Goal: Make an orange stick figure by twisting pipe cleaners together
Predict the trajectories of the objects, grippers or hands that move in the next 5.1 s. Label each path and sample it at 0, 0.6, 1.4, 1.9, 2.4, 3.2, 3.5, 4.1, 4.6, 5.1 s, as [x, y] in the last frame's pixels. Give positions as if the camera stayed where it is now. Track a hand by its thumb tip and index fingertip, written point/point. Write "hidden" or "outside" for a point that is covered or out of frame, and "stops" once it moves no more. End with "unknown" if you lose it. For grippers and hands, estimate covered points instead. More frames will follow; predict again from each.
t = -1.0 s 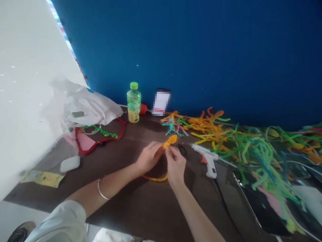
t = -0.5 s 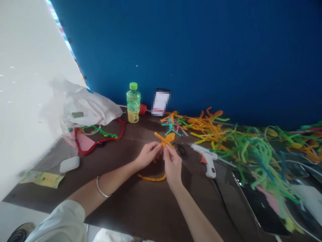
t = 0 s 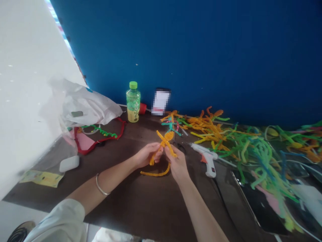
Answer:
orange pipe cleaner stick figure: [164, 143] [165, 146] [165, 144] [165, 148] [165, 146] [167, 151] stops
left hand: [161, 146]/[161, 151] [161, 147]/[162, 152] [162, 146]/[163, 151] [164, 152]/[164, 156] [165, 153]/[162, 148] [165, 153]/[166, 156] [168, 156]/[167, 156] [165, 152]/[163, 157] [166, 154]/[165, 153] [164, 155]/[166, 152]

